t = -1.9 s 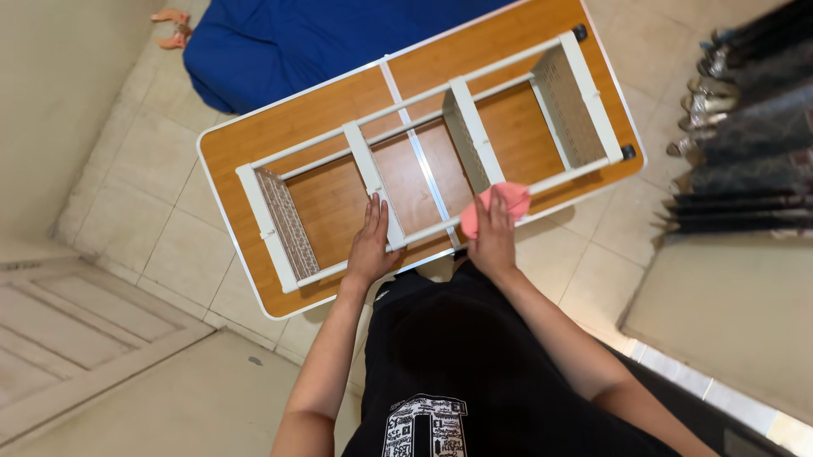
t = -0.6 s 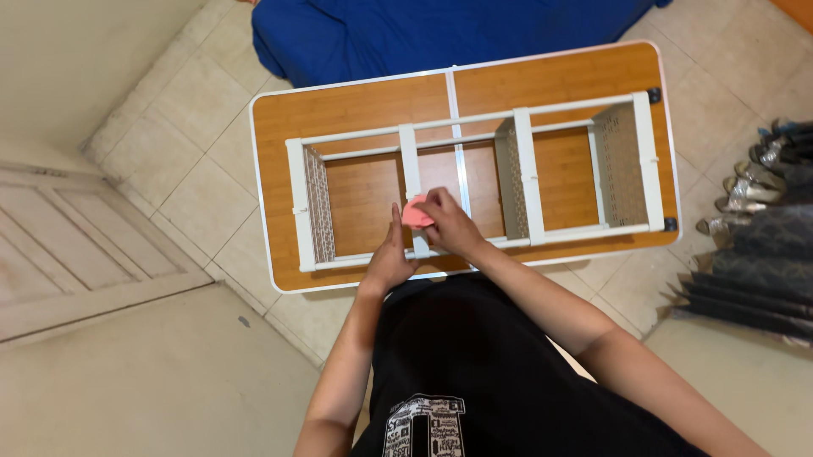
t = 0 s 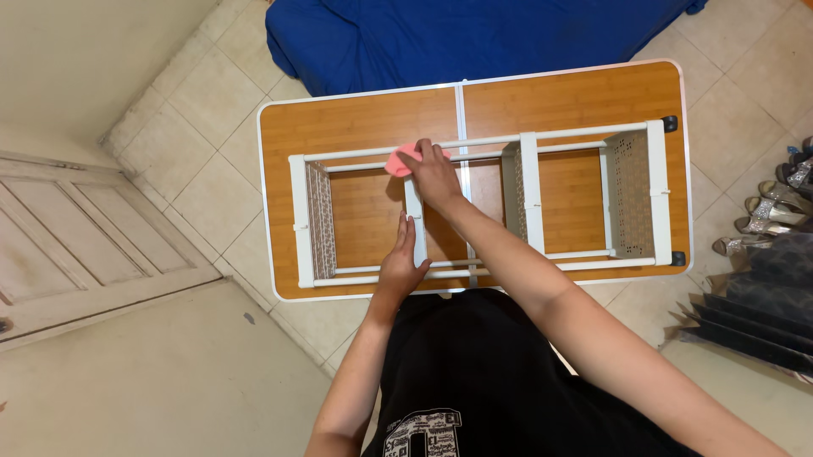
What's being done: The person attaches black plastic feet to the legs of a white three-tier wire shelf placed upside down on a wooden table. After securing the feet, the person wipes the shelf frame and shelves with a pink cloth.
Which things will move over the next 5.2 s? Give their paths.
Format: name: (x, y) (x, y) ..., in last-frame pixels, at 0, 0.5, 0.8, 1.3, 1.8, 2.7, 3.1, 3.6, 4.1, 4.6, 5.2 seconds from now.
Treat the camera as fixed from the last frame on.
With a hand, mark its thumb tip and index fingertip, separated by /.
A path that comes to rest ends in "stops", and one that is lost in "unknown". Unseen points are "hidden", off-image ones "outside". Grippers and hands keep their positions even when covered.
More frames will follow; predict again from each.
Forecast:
pink cloth: (403, 161) (492, 139) (469, 143) (413, 193) (419, 234) (498, 242) (556, 237) (624, 236) (549, 247) (440, 257) (410, 260)
left hand: (429, 262)/(408, 216) (430, 264)/(409, 216) (427, 263)/(412, 218) (426, 274)/(419, 220) (421, 261)/(399, 213) (461, 243)/(454, 202) (522, 261)/(534, 227) (549, 264)/(555, 237) (541, 281)/(540, 235) (435, 313)/(416, 272) (417, 290)/(414, 255)
right hand: (417, 172)/(399, 155) (496, 155)/(494, 136) (484, 148)/(486, 128) (427, 200)/(418, 189) (419, 255)/(415, 239) (498, 263)/(499, 249) (545, 253)/(556, 240) (605, 249)/(623, 239) (540, 270)/(542, 258) (435, 276)/(431, 262) (428, 279)/(420, 266)

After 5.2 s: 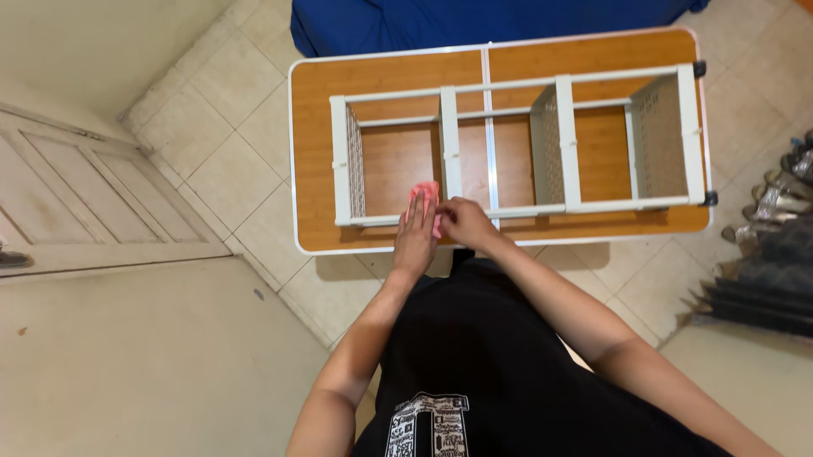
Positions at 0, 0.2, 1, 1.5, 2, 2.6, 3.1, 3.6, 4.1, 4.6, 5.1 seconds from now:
pink cloth: (427, 203) (432, 206) (354, 194) (348, 136) (338, 88) (390, 93) (415, 98) (343, 108) (342, 159) (351, 176) (390, 176)
left hand: (433, 233)/(431, 197) (423, 225)/(430, 201) (344, 208)/(349, 187) (339, 144)/(350, 125) (334, 100)/(342, 83) (381, 101)/(390, 83) (411, 109)/(420, 89) (339, 123)/(348, 106) (342, 176)/(345, 152) (349, 192)/(357, 170) (385, 193)/(400, 175)
right hand: (443, 221)/(436, 210) (446, 221)/(445, 205) (444, 210)/(443, 203) (401, 208)/(398, 196) (394, 208)/(394, 201) (394, 204)/(393, 197) (427, 192)/(421, 187) (437, 202)/(428, 198) (443, 189)/(437, 183) (454, 191)/(456, 164) (459, 200)/(449, 168)

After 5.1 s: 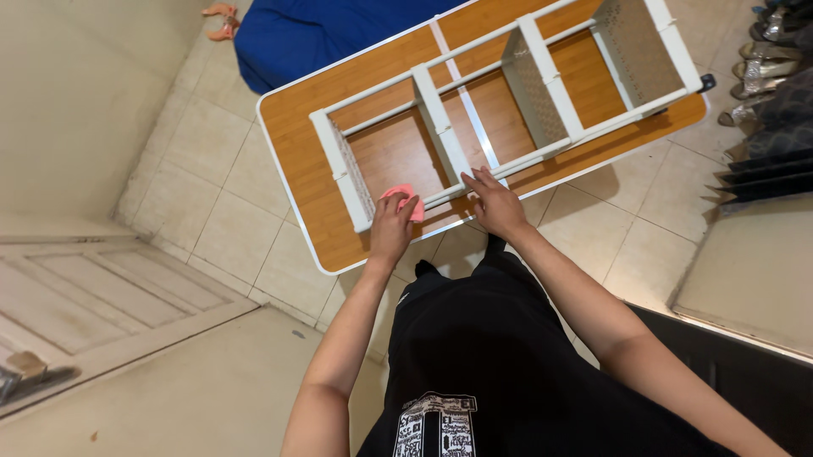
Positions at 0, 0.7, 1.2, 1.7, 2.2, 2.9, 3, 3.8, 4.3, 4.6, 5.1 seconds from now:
pink cloth: (405, 201) (526, 182) (572, 174) (525, 187) (493, 192) (453, 142) (449, 135) (449, 110) (524, 78) (494, 88) (405, 121)
left hand: (406, 220)/(415, 197) (519, 197)/(534, 173) (568, 184)/(578, 166) (521, 199)/(531, 186) (489, 207)/(503, 198) (449, 161)/(463, 145) (446, 154)/(460, 138) (453, 127)/(462, 109) (530, 103)/(539, 81) (496, 104)/(503, 92) (411, 129)/(415, 121)
right hand: (483, 203)/(463, 174) (543, 188)/(527, 155) (576, 178)/(567, 142) (568, 178)/(558, 144) (523, 197)/(510, 169) (494, 200)/(476, 180) (491, 197)/(474, 180) (483, 204)/(474, 194) (559, 119)/(555, 84) stops

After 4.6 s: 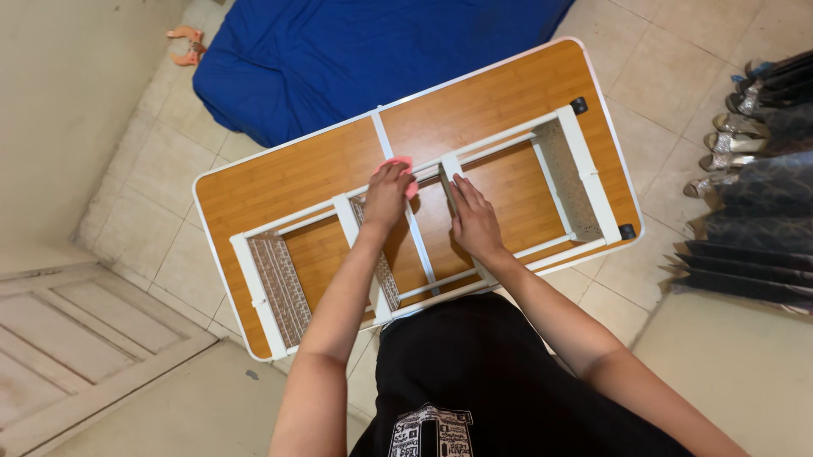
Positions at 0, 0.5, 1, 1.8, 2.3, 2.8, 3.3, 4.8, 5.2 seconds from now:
pink cloth: (403, 174) (313, 201) (245, 222) (244, 262) (335, 266) (394, 187) (367, 160) (496, 139) (512, 177)
left hand: (406, 188)/(411, 178) (320, 208)/(324, 201) (255, 233)/(257, 222) (248, 271)/(245, 253) (333, 280)/(331, 268) (396, 239)/(370, 199) (428, 234)/(405, 200) (421, 236)/(409, 196) (421, 231)/(409, 195)
right hand: (459, 218)/(451, 183) (457, 215)/(449, 184) (466, 210)/(452, 176) (358, 282)/(356, 254) (347, 264)/(351, 239) (404, 207)/(401, 183) (373, 184)/(357, 172) (494, 163)/(494, 143) (505, 197)/(509, 179)

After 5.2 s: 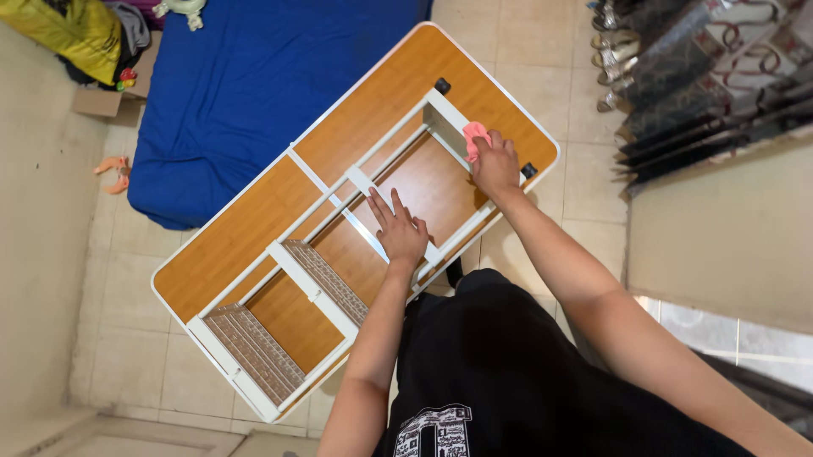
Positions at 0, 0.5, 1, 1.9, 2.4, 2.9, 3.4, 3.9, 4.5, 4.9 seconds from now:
pink cloth: (476, 140) (500, 158) (528, 136) (591, 152) (578, 128) (588, 138) stops
small white plastic clip: (472, 128) (472, 128) (472, 128) (514, 143) (533, 150) stops
left hand: (415, 218)/(391, 189) (420, 217)/(396, 188) (427, 225)/(407, 197) (517, 206)/(515, 205) (513, 173)/(513, 165) (514, 167)/(509, 162) (525, 163)/(515, 153) (514, 166)/(508, 161) stops
right hand: (478, 161)/(474, 143) (498, 176)/(494, 159) (523, 137)/(509, 132) (576, 146)/(573, 150) (562, 139)/(560, 122) (536, 155)/(529, 149) (528, 152)/(524, 144) stops

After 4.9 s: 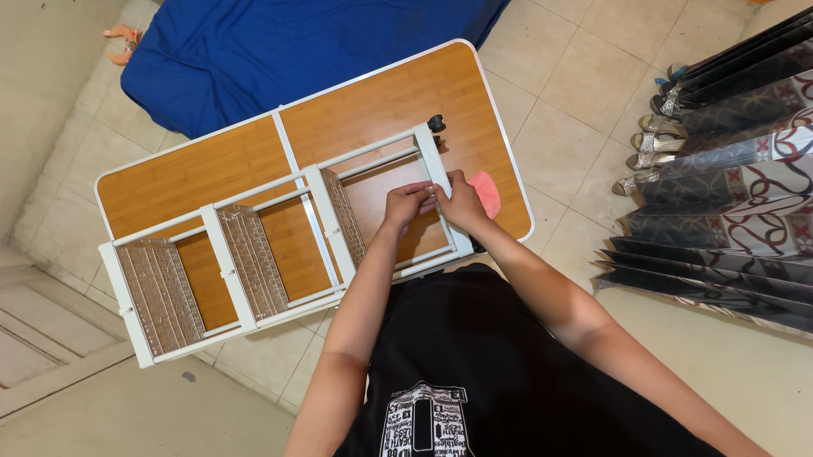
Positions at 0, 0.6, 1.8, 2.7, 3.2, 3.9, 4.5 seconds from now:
left hand: (430, 188)/(433, 185) (426, 188)/(431, 185) (426, 188)/(430, 185) (426, 191)/(429, 186) (425, 192)/(429, 187) (430, 190)/(431, 187) (406, 197)/(412, 192)
right hand: (436, 186)/(448, 177) (432, 189)/(447, 184) (430, 187)/(441, 169) (428, 194)/(450, 162) (430, 194)/(449, 164) (438, 191)/(444, 165) (475, 190)/(484, 171)

